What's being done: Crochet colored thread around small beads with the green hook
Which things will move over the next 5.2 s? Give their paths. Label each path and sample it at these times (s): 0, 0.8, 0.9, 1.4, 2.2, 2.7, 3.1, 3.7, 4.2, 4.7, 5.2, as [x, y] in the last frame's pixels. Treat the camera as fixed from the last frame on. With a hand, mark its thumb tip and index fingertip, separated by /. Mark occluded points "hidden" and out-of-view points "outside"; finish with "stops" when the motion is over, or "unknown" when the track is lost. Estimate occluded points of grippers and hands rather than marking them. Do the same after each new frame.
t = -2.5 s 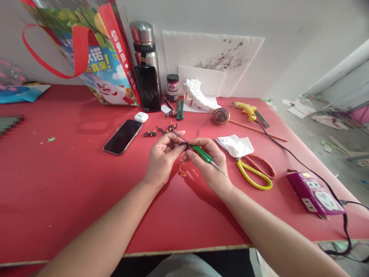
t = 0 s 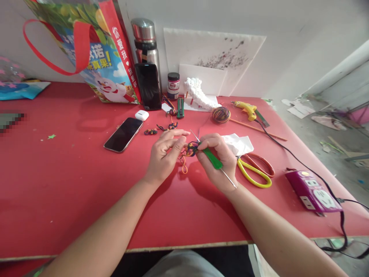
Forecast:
green-handled crochet hook: [213, 158] [214, 152] [214, 153] [213, 153] [210, 151] [209, 153] [207, 154] [210, 153] [208, 154] [210, 148] [217, 151]
small multicolored crochet piece: [191, 149] [192, 147] [192, 148] [188, 144] [184, 146] [185, 148] [183, 151] [184, 146] [187, 147] [189, 149] [192, 148]
left hand: [187, 135]/[190, 153] [203, 154]/[200, 137] [206, 159]/[204, 139] [189, 145]/[195, 135] [190, 142]/[193, 135] [195, 149]/[193, 138] [195, 150]/[194, 139] [190, 145]/[187, 134] [197, 147]/[190, 133] [198, 151]/[196, 136] [197, 150]/[195, 135]
right hand: [199, 149]/[200, 153] [200, 147]/[203, 146] [200, 148]/[203, 146] [198, 146]/[199, 145] [200, 143]/[196, 141] [199, 144]/[193, 146] [190, 150]/[188, 148] [198, 143]/[192, 148] [197, 146]/[194, 141] [202, 139]/[197, 145] [196, 146]/[198, 145]

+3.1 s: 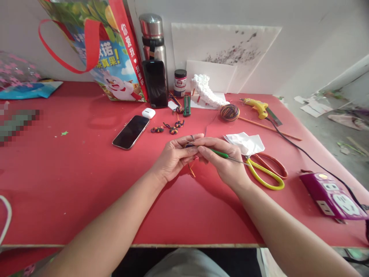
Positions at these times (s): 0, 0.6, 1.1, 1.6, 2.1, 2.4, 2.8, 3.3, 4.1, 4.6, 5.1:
green-handled crochet hook: [216, 152] [219, 151] [217, 152] [219, 146] [227, 149] [228, 146] [229, 148] [227, 145] [243, 144] [244, 143] [245, 146]
small multicolored crochet piece: [191, 148] [191, 144] [194, 144] [197, 147] [200, 146] [203, 146] [203, 145] [204, 145] [205, 150] stops
left hand: [203, 148]/[201, 136] [198, 143]/[195, 132] [205, 145]/[198, 131] [206, 149]/[204, 133] [205, 148]/[203, 132] [204, 146]/[203, 131] [206, 144]/[203, 131] [206, 146]/[204, 131] [207, 148]/[209, 134] stops
right hand: [198, 147]/[196, 146] [206, 141]/[200, 146] [205, 143]/[202, 139] [211, 136]/[205, 142] [204, 144]/[207, 143] [206, 141]/[211, 138] [210, 138]/[210, 138] [219, 131]/[210, 136] [239, 119]/[224, 144] [237, 120]/[225, 143] [234, 126]/[222, 145]

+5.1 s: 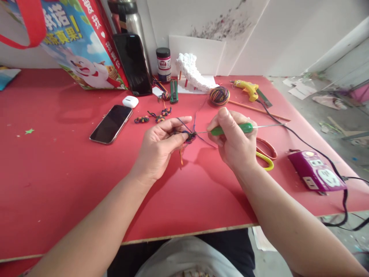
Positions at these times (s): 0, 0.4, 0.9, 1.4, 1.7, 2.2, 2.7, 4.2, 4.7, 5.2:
green-handled crochet hook: [232, 129] [226, 135] [219, 138] [198, 144] [199, 142] [206, 144] [220, 133] [227, 130] [220, 139] [224, 132]
small multicolored crochet piece: [189, 137] [188, 134] [181, 129] [176, 129] [176, 127] [174, 127] [178, 135] [187, 142] [181, 133] [184, 137]
left hand: [192, 136]/[191, 119] [194, 135]/[188, 116] [187, 129]/[181, 112] [181, 127]/[177, 118] [183, 124]/[176, 109] [178, 125]/[178, 110] [181, 135]/[188, 118] [190, 143]/[198, 126] [183, 132]/[183, 118] [183, 135]/[190, 125]
right hand: [220, 106]/[209, 131] [209, 117]/[201, 135] [193, 131]/[192, 134] [185, 141]/[174, 128] [186, 140]/[179, 127] [190, 138]/[181, 135] [199, 133]/[198, 135] [208, 128]/[213, 132] [203, 133]/[201, 144] [207, 129]/[210, 134]

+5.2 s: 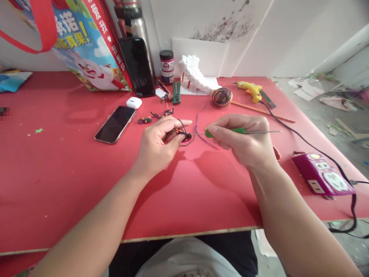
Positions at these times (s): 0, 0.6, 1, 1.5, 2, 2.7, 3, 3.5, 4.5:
green-handled crochet hook: [226, 132] [227, 131] [229, 130] [228, 129] [220, 140] [230, 130] [230, 130] [209, 149] [215, 148]
small multicolored crochet piece: [186, 137] [189, 141] [188, 142] [187, 138] [183, 132] [188, 138] [187, 134] [181, 130] [181, 132]
left hand: [185, 135]/[192, 126] [188, 138]/[199, 130] [191, 140]/[198, 128] [191, 137]/[194, 122] [186, 130]/[183, 118] [188, 138]/[194, 120] [188, 133]/[189, 118] [184, 128]/[179, 105] [185, 132]/[184, 105]
right hand: [209, 129]/[211, 134] [205, 128]/[215, 135] [207, 127]/[216, 132] [209, 125]/[215, 130] [204, 132]/[202, 143] [209, 126]/[217, 133] [212, 125]/[214, 133] [195, 139]/[189, 139] [202, 138]/[195, 145]

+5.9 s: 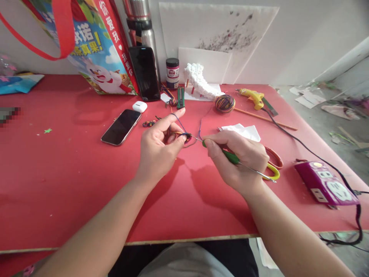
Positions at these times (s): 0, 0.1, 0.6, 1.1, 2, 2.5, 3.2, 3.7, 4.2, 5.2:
green-handled crochet hook: [222, 152] [222, 152] [223, 151] [223, 144] [220, 138] [215, 142] [222, 142] [217, 143] [222, 139] [214, 145]
small multicolored crochet piece: [186, 137] [185, 137] [185, 137] [190, 143] [187, 133] [182, 132] [189, 134] [186, 133] [189, 133] [190, 136]
left hand: [187, 137]/[188, 112] [186, 137]/[187, 111] [185, 137]/[189, 113] [202, 142]/[197, 120] [198, 134]/[192, 111] [195, 132]/[187, 109] [198, 134]/[190, 118] [197, 133]/[187, 111] [200, 134]/[190, 113] [201, 134]/[191, 120]
right hand: [209, 142]/[206, 153] [209, 142]/[206, 153] [209, 141]/[208, 152] [211, 133]/[211, 141] [212, 129]/[203, 126] [202, 136]/[196, 129] [210, 134]/[200, 133] [206, 135]/[195, 130] [216, 127]/[203, 126] [201, 138]/[194, 133]

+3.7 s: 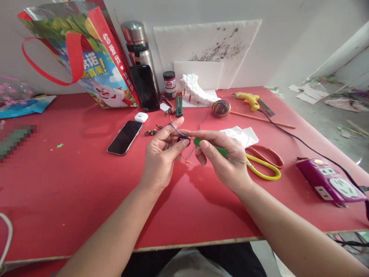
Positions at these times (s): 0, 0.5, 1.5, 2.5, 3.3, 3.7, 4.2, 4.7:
green-handled crochet hook: [212, 148] [216, 144] [210, 150] [211, 148] [212, 142] [211, 147] [213, 143] [214, 139]
left hand: [193, 140]/[184, 121] [196, 141]/[186, 122] [197, 140]/[188, 128] [196, 144]/[186, 127] [196, 139]/[188, 127] [194, 140]/[186, 127] [196, 141]/[182, 119] [192, 138]/[183, 132]
right hand: [200, 141]/[191, 138] [209, 134]/[198, 133] [198, 144]/[190, 140] [202, 142]/[192, 144] [205, 132]/[196, 135] [205, 146]/[195, 144] [206, 139]/[198, 137] [207, 131]/[197, 132]

